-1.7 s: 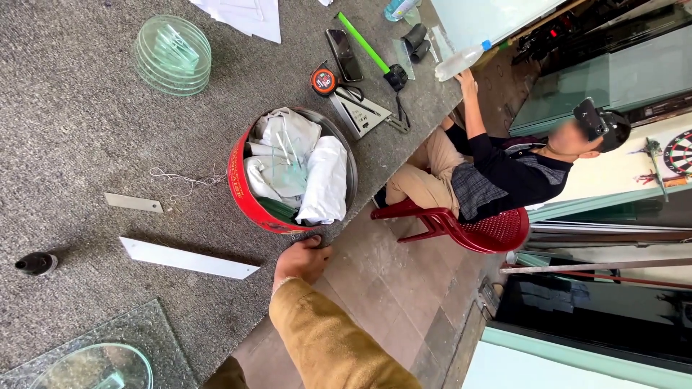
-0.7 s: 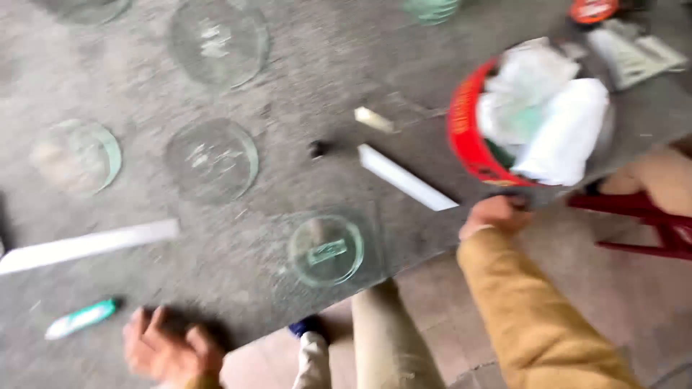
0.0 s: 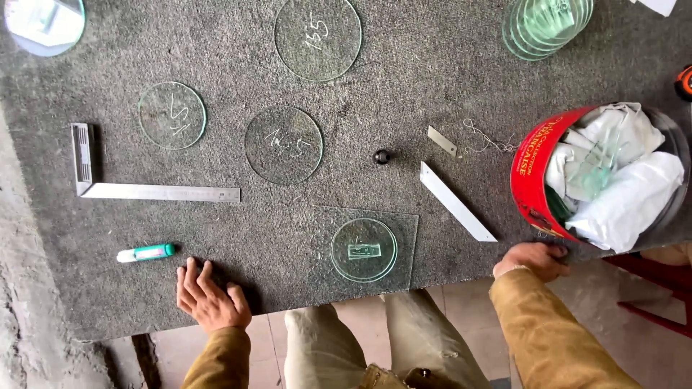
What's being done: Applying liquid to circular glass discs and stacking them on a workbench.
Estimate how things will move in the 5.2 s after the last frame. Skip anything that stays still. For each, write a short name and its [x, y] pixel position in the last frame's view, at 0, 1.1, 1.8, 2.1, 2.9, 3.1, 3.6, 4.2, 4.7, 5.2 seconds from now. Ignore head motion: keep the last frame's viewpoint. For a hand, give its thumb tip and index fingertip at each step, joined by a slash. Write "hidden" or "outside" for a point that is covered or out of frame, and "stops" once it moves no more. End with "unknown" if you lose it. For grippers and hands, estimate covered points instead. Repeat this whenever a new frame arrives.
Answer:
left hand: [231, 286]/[208, 264] [324, 262]/[320, 251] [334, 266]/[333, 259] [334, 267]/[333, 259] [335, 266]/[334, 260] [335, 266]/[334, 261] [332, 266]/[333, 261] [325, 267]/[327, 260] [320, 261]/[330, 254] [328, 260]/[338, 255]
right hand: [565, 254]/[558, 258] [406, 245]/[405, 238] [403, 251]/[402, 250] [403, 252]/[401, 251] [402, 251]/[402, 252] [402, 252]/[401, 253] [401, 252]/[400, 252] [409, 248]/[402, 247] [408, 246]/[400, 242] [416, 252]/[408, 249]

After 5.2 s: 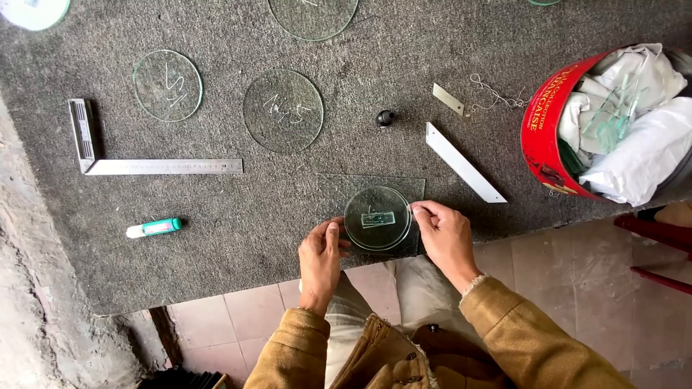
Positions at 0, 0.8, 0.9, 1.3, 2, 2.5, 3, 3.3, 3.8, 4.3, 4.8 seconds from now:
double glass disc with rectangular glass spacer: [377, 218] [414, 230] [421, 234] [427, 237] [427, 229] [444, 227] [475, 215] [414, 296] hidden outside [440, 324]
left hand: [331, 224]/[341, 220] [377, 215]/[384, 219] [384, 218]/[390, 222] [386, 223]/[391, 225] [386, 221]/[393, 224] [383, 202]/[417, 202] [390, 180]/[527, 131] [212, 293]/[414, 103] unknown
right hand: [420, 212]/[411, 210] [447, 252]/[449, 253] [448, 253]/[450, 252] [456, 251]/[450, 251] [458, 241]/[445, 230] [474, 240]/[461, 227] [525, 245]/[503, 201] [534, 226]/[482, 181] unknown

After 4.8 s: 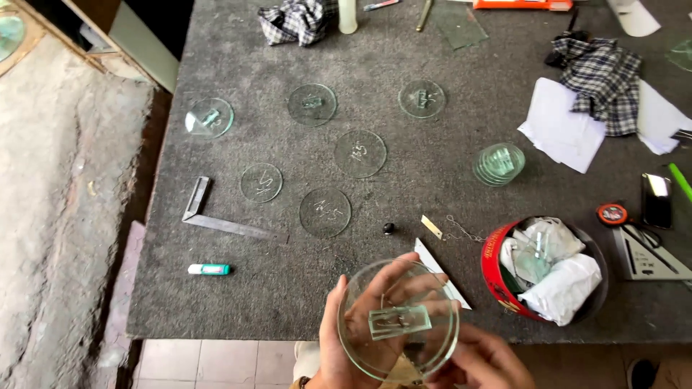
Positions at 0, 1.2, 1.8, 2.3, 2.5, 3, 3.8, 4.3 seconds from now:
double glass disc with rectangular glass spacer: [399, 320] [408, 265] [422, 228] [419, 230] [422, 228] [427, 220] [428, 229] [429, 221]
left hand: [344, 276]/[417, 258] [348, 226]/[413, 207] [368, 207]/[394, 201] [355, 200]/[393, 199] [357, 193]/[396, 196] [367, 189]/[401, 187] [367, 199]/[404, 196] [378, 193]/[406, 189]
right hand: [451, 342]/[428, 331] [447, 294]/[433, 273] [459, 267]/[447, 250] [447, 274]/[438, 258] [445, 268]/[433, 253] [460, 273]/[448, 248] [458, 270]/[443, 259] [464, 261]/[448, 249]

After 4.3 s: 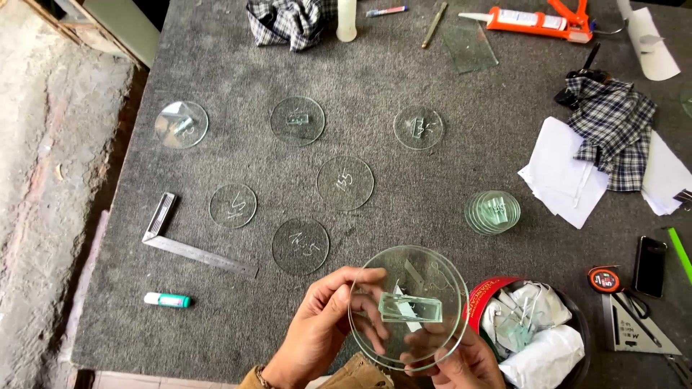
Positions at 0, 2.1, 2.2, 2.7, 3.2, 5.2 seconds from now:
double glass disc with rectangular glass spacer: [409, 308] [432, 277] [435, 297] [427, 246] [416, 215] [411, 214]
left hand: [349, 291]/[385, 277] [268, 352]/[239, 320] [270, 349]/[240, 318] [274, 349]/[242, 320] [276, 351]/[242, 320] [266, 231]/[263, 211]
right hand: [443, 351]/[427, 327] [468, 303]/[456, 282] [472, 319]/[460, 301] [450, 271]/[440, 255] [428, 236]/[424, 227] [388, 255]/[384, 245]

